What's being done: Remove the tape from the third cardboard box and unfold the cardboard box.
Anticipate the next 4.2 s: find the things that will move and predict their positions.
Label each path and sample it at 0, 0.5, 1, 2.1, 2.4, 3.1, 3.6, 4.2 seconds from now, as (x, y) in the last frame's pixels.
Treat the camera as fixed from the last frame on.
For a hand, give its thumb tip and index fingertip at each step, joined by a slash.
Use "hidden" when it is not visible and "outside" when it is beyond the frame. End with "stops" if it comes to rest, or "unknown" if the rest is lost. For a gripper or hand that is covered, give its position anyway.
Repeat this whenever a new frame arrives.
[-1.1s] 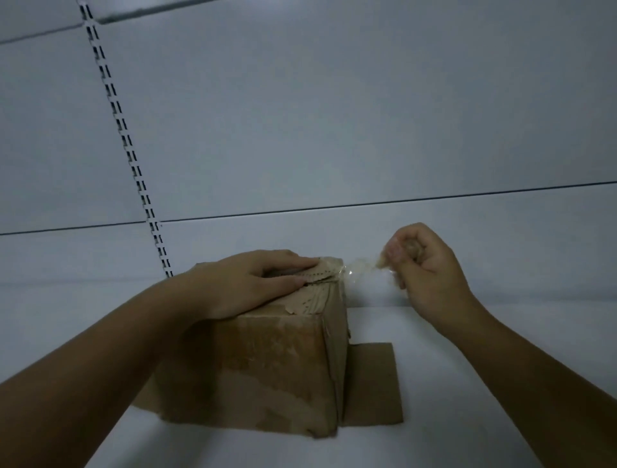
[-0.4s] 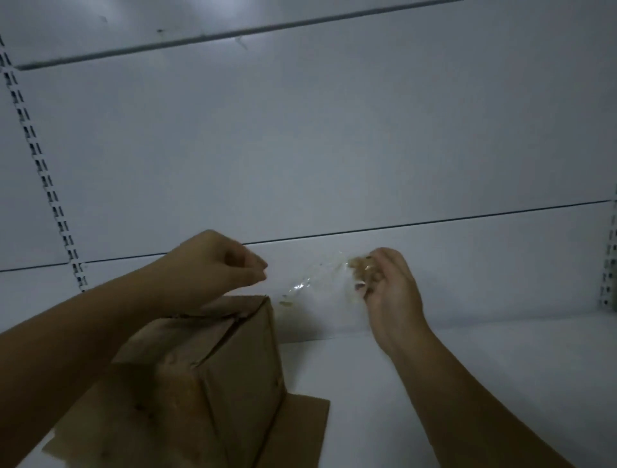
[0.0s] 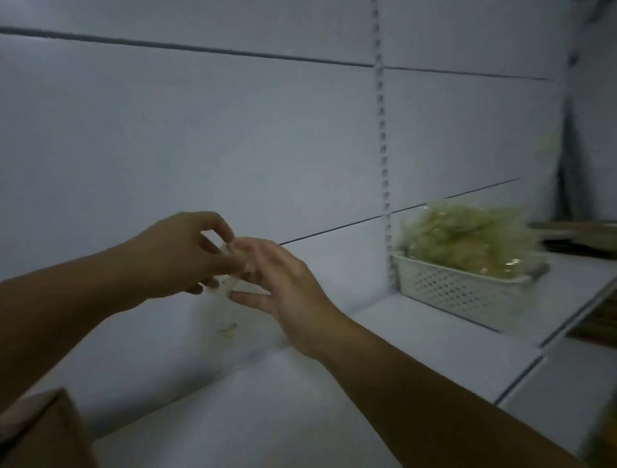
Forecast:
brown cardboard box: (40, 436) (40, 436) (40, 436) (40, 436) (40, 436) (40, 436) outside outside
strip of clear packing tape: (233, 275) (460, 204) (481, 213) (462, 227) hidden hidden hidden hidden
left hand: (250, 261)/(242, 249) (461, 191)/(459, 193) (480, 204)/(482, 202) (469, 229)/(460, 214) (460, 210)/(449, 206) (81, 347)/(94, 348) outside outside
right hand: (252, 240)/(230, 245) (526, 183)/(482, 171) (505, 168)/(487, 158) (523, 201)/(519, 175) (504, 172)/(494, 166) (218, 335)/(193, 309) (3, 377)/(26, 415) (143, 330)/(163, 391)

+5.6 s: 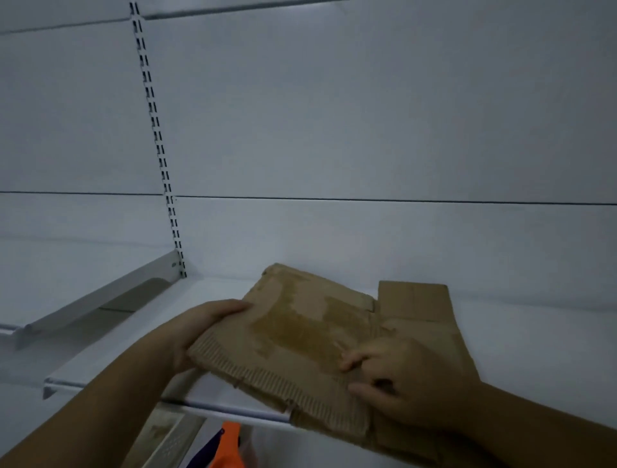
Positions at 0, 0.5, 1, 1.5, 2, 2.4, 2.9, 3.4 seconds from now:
brown cardboard box: (333, 352) (383, 320) outside hidden hidden hidden hidden outside
right hand: (347, 383)/(376, 395) (483, 307)/(523, 298) unknown

